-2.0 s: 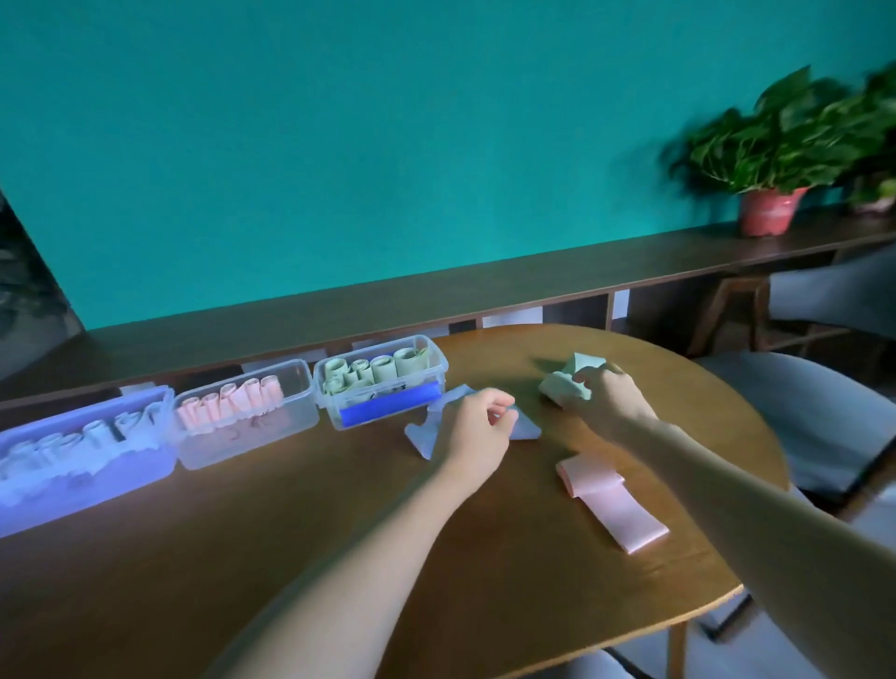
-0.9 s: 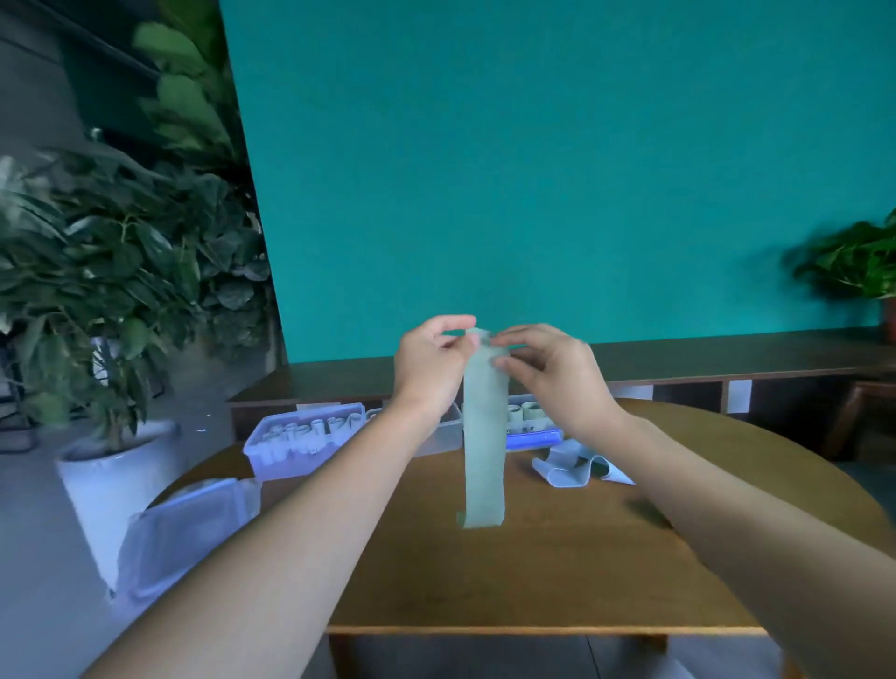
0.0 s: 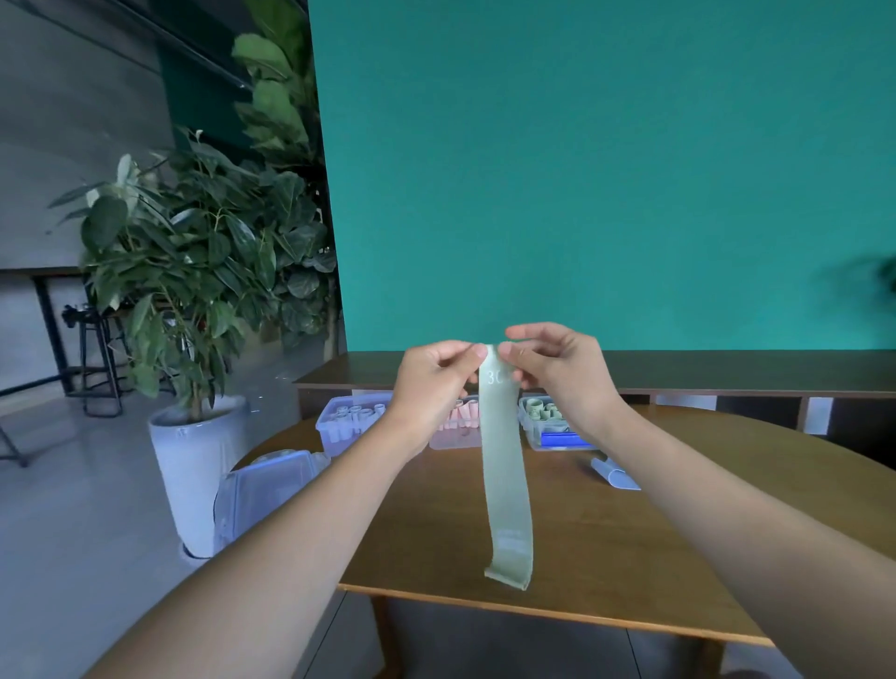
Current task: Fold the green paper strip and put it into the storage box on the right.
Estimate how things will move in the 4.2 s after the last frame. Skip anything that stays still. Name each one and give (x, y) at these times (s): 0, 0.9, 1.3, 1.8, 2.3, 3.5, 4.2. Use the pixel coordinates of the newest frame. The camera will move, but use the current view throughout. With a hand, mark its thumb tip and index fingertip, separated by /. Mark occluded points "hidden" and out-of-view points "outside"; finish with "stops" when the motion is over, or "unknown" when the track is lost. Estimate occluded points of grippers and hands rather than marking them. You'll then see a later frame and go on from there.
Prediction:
green paper strip: (504, 469) (488, 507) (493, 523) (491, 520) (491, 514) stops
left hand: (478, 349)/(485, 355) (467, 385)/(474, 382) (474, 435)/(477, 435) (475, 448)/(468, 440) (476, 487)/(472, 475) (491, 567)/(481, 565) (495, 570)/(493, 562)
right hand: (505, 347)/(508, 337) (494, 389)/(496, 394) (491, 436)/(493, 442) (491, 435)/(491, 441) (499, 485)/(499, 477) (509, 570)/(513, 571) (507, 575)/(508, 573)

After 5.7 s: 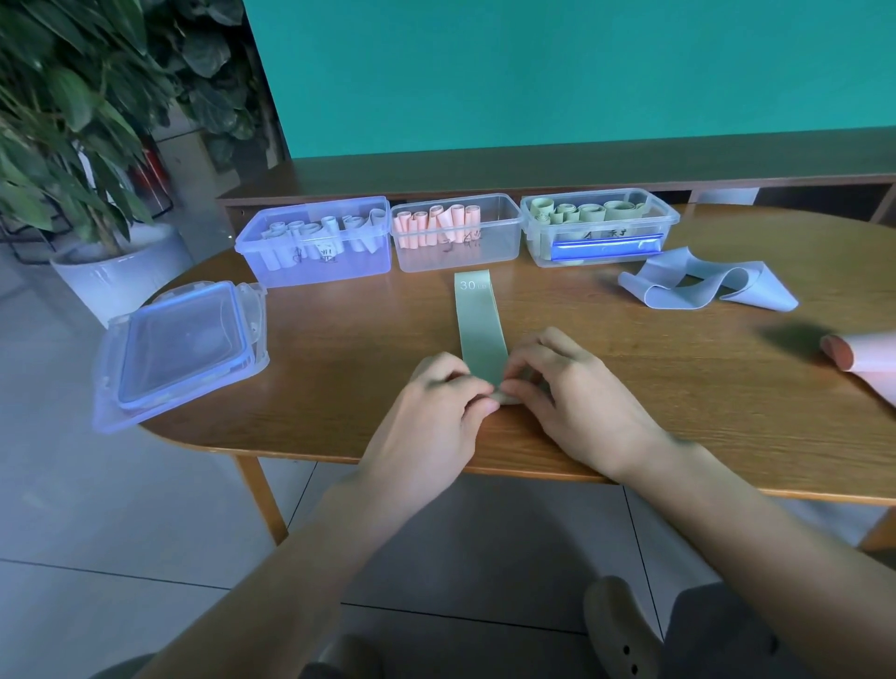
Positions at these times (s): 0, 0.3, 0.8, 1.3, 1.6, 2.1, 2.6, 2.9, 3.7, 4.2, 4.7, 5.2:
green paper strip: (482, 333) (480, 331) (479, 325) (479, 323) (478, 322) (474, 318) (473, 309) (472, 305) (466, 290) (466, 289) (463, 282) (464, 273)
left hand: (489, 398)/(487, 392) (485, 381)/(486, 381) (485, 378)/(485, 372) (483, 367)/(480, 359) (480, 351)/(477, 348) (473, 356)/(474, 342) (474, 342)/(477, 325) (465, 328)/(471, 327) (466, 309)/(467, 301) (455, 302)/(461, 291) (459, 282)/(456, 269) (463, 277)/(452, 254)
right hand: (503, 383)/(508, 382) (506, 391)/(507, 390) (504, 382)/(503, 374) (510, 365)/(500, 362) (504, 373)/(500, 355) (506, 357)/(496, 341) (504, 344)/(487, 334) (501, 339)/(482, 330) (489, 308)/(474, 304) (484, 302)/(476, 292) (481, 283)/(471, 268) (475, 281)/(466, 259)

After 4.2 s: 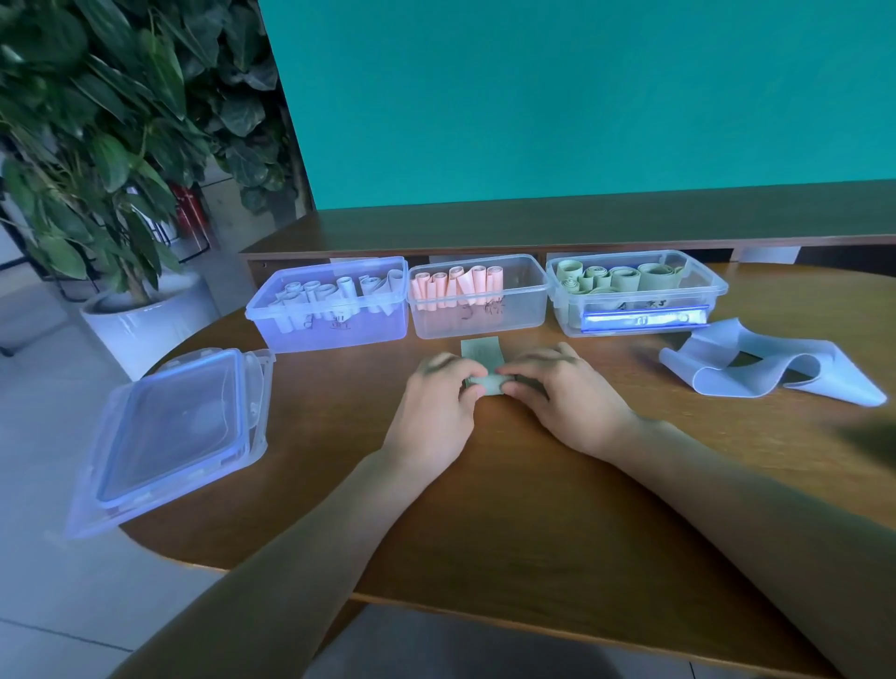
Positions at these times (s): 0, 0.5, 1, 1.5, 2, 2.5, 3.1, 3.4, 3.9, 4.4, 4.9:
green paper strip: (486, 367) (484, 356) (484, 344) (479, 341) (499, 346) (576, 335) (665, 287) (664, 252) (622, 272) (623, 279) (618, 282)
left hand: (474, 381)/(481, 368) (479, 358)/(475, 342) (483, 350)/(472, 323) (481, 349)/(474, 320) (496, 355)/(491, 332) (591, 347)/(579, 323) (665, 300)/(658, 287) (626, 288)/(600, 264) (591, 289)/(578, 272) (591, 289)/(577, 275) (601, 291)/(582, 274)
right hand: (507, 382)/(497, 368) (503, 359)/(492, 340) (496, 354)/(487, 328) (493, 342)/(485, 343) (508, 353)/(501, 336) (595, 325)/(600, 342) (676, 287)/(681, 287) (672, 239)/(680, 236) (627, 266)/(623, 250) (631, 277)/(619, 259) (623, 284)/(606, 268)

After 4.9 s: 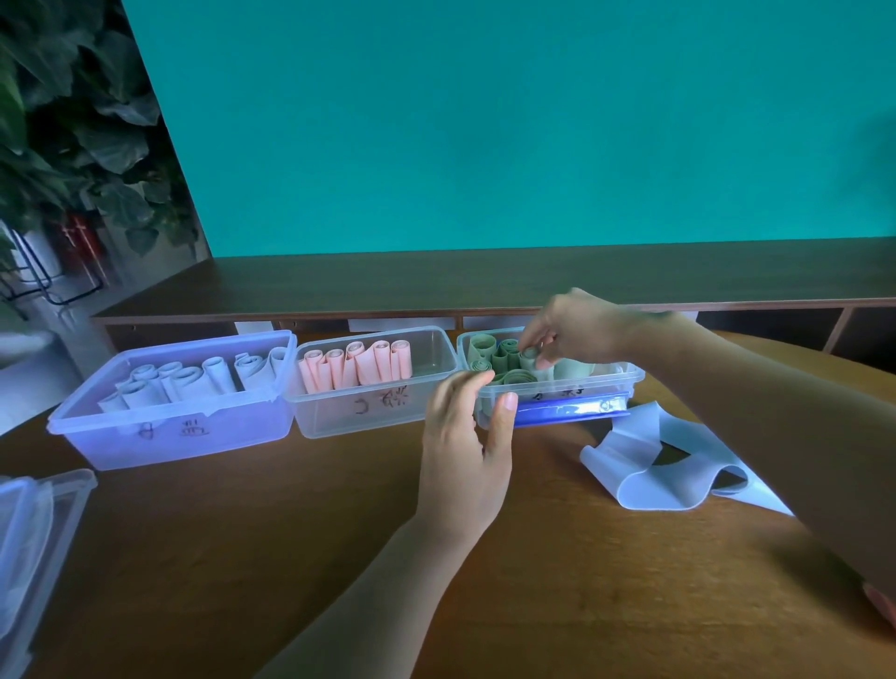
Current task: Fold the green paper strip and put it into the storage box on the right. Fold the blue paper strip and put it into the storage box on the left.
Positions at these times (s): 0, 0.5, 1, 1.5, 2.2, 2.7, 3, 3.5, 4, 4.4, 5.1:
blue paper strip: (682, 466) (682, 466) (682, 466) (682, 466) (709, 474) (684, 604) outside outside hidden hidden outside
left hand: (509, 395)/(490, 366) (509, 394)/(491, 366) (512, 398)/(493, 369) (569, 443)/(558, 413) (651, 493)/(638, 448) (627, 528)/(612, 480) (539, 498)/(535, 476) unknown
right hand: (539, 366)/(521, 346) (536, 370)/(513, 358) (541, 356)/(516, 347) (622, 377)/(611, 366) (694, 497)/(689, 480) (668, 538)/(663, 484) (614, 642)/(630, 472) unknown

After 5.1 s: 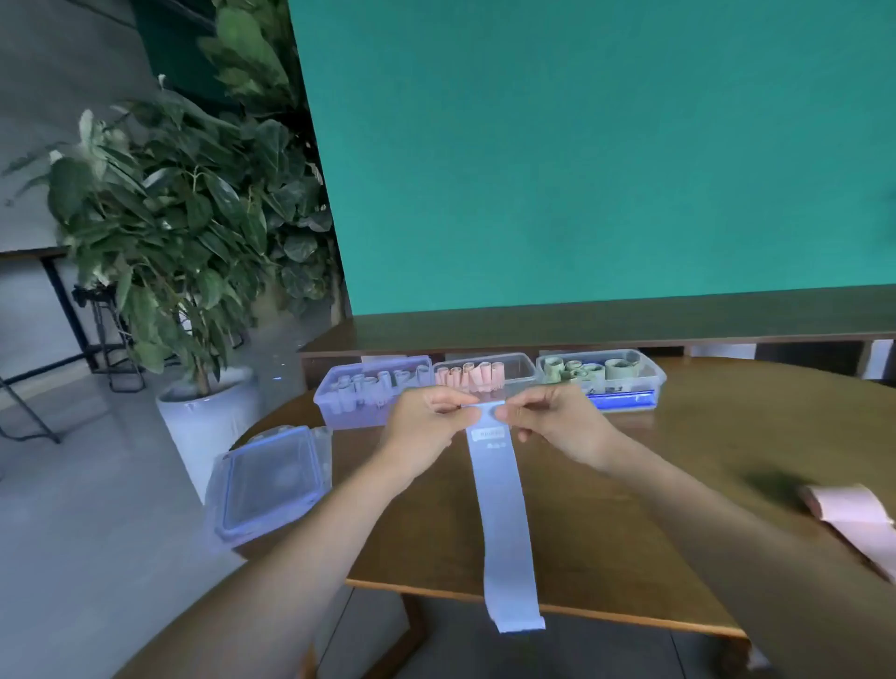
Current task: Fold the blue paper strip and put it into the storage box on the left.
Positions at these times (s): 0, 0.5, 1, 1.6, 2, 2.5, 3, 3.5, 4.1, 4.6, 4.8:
blue paper strip: (504, 515) (502, 525) (502, 501) (494, 487) stops
left hand: (474, 411)/(477, 403) (482, 418)/(483, 420) (479, 427)/(476, 406) (495, 531)/(497, 520) (472, 589)/(482, 561) (473, 578)/(483, 547) (501, 566)/(497, 563) (501, 558)/(494, 558) (491, 541)/(485, 538) (502, 559)/(499, 553) (499, 545)/(493, 550)
right hand: (498, 411)/(499, 421) (498, 419)/(497, 425) (505, 423)/(507, 415) (512, 561)/(512, 544) (516, 570)/(520, 559) (515, 565)/(516, 557) (521, 570)/(518, 557) (520, 554)/(524, 557) (516, 549)/(521, 540) (515, 565)/(515, 554) (516, 551)/(519, 548)

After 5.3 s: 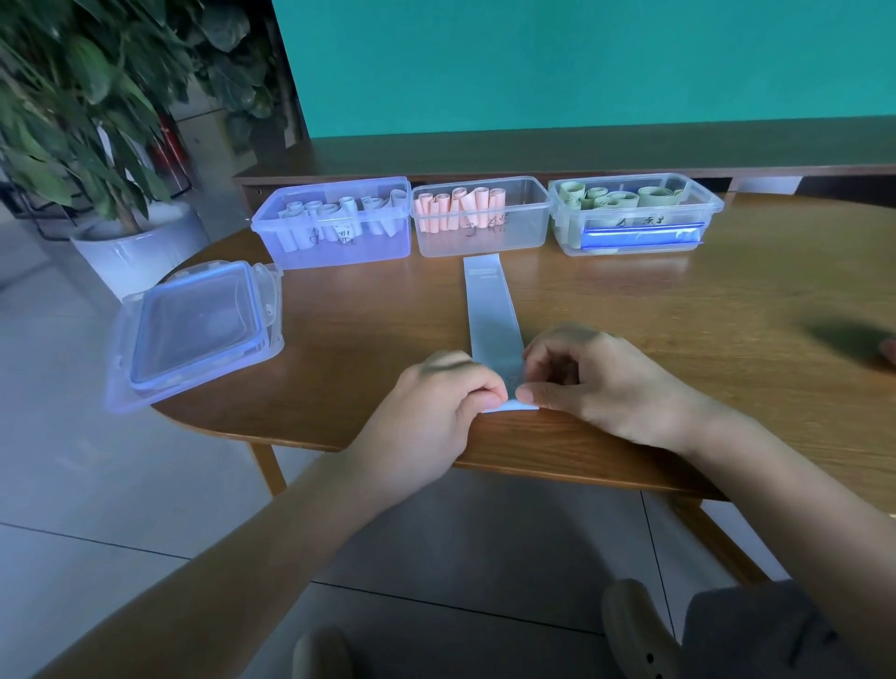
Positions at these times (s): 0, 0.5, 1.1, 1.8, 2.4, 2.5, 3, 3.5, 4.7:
blue paper strip: (494, 330) (493, 326) (493, 321) (494, 317) (493, 310) (493, 310) (491, 307) (490, 308) (500, 328)
left hand: (484, 386)/(497, 402) (497, 385)/(501, 389) (494, 382)/(498, 383) (500, 377)/(499, 370) (489, 363)/(495, 357) (489, 362)/(494, 353) (485, 365)/(493, 354) (493, 358)/(499, 351) (501, 370)/(508, 361)
right hand: (517, 394)/(532, 390) (523, 404)/(521, 402) (524, 382)/(514, 381) (521, 374)/(509, 371) (525, 363)/(507, 358) (524, 363)/(506, 356) (522, 364)/(504, 353) (523, 357)/(509, 349) (507, 286)/(500, 267)

